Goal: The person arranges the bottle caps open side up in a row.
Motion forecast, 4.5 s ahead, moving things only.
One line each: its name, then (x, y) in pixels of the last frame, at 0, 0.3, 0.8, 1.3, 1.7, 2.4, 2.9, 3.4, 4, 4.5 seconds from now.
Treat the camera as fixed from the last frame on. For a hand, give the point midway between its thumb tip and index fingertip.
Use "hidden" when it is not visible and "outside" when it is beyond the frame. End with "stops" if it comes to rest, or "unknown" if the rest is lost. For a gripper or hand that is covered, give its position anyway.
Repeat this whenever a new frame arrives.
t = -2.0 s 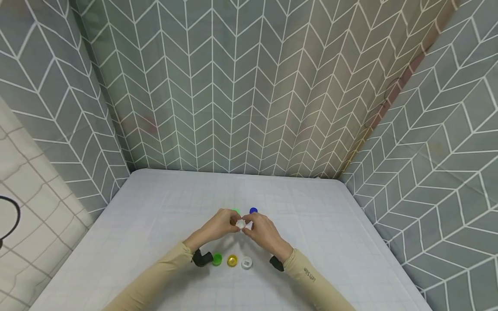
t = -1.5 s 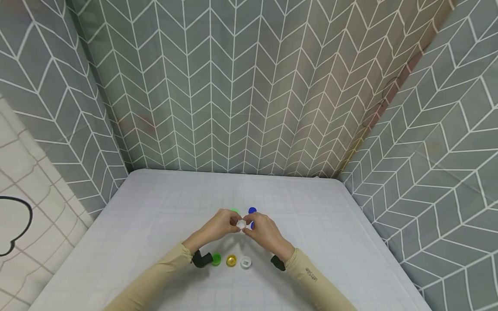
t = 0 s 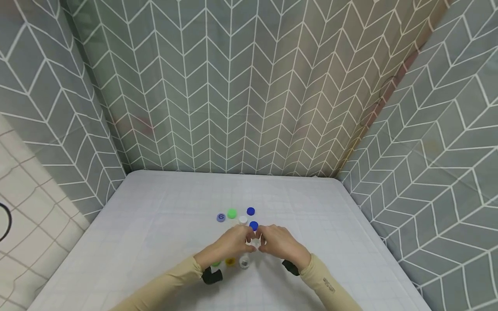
white bottle cap: (255, 243) (258, 248) (260, 256) stops
left hand: (253, 248) (257, 253) (257, 262) (257, 265) (258, 266) (254, 255) (249, 240) (246, 233) (248, 232) (252, 233)
right hand: (258, 247) (261, 251) (264, 259) (260, 262) (259, 264) (257, 254) (256, 239) (259, 225) (258, 226) (256, 229)

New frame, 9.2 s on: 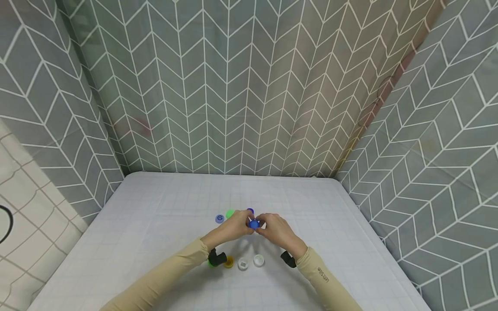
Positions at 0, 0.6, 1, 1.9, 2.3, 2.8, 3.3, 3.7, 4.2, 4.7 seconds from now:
blue bottle cap: (254, 225) (254, 224) (256, 223) (253, 225) (254, 224) (256, 225) (263, 231) (269, 241) (274, 254) (274, 259)
left hand: (253, 229) (251, 229) (252, 228) (252, 228) (253, 228) (255, 230) (261, 235) (268, 247) (272, 260) (272, 266)
right hand: (254, 228) (254, 228) (254, 226) (254, 228) (254, 225) (256, 228) (263, 235) (270, 245) (276, 259) (277, 264)

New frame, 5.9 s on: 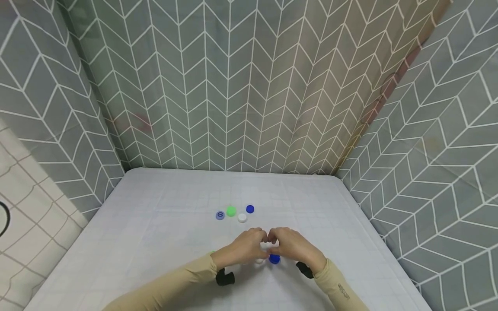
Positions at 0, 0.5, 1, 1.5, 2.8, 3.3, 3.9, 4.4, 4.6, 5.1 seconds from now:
left hand: (266, 253) (255, 241) (241, 229) (235, 223) (235, 223) (236, 225) (237, 226) (239, 227) stops
right hand: (267, 251) (257, 240) (249, 228) (243, 224) (240, 223) (240, 224) (241, 225) stops

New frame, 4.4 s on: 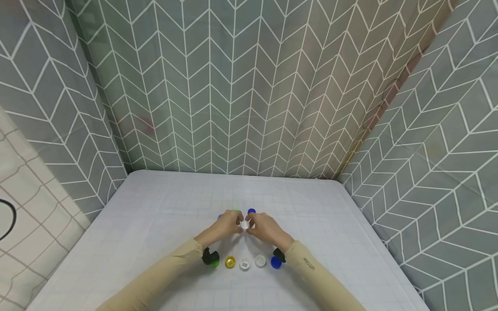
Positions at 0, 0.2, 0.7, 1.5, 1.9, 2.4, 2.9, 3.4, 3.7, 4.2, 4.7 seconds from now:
white bottle cap: (244, 225) (245, 225) (246, 226) (246, 227) (246, 226) (247, 224) (249, 224) (248, 225) (248, 223) (254, 225) (266, 229)
left hand: (241, 230) (242, 229) (243, 231) (244, 231) (244, 231) (243, 229) (246, 227) (244, 229) (246, 227) (252, 230) (263, 233)
right hand: (245, 228) (245, 229) (246, 230) (245, 230) (246, 229) (246, 229) (248, 227) (246, 230) (247, 226) (254, 229) (267, 232)

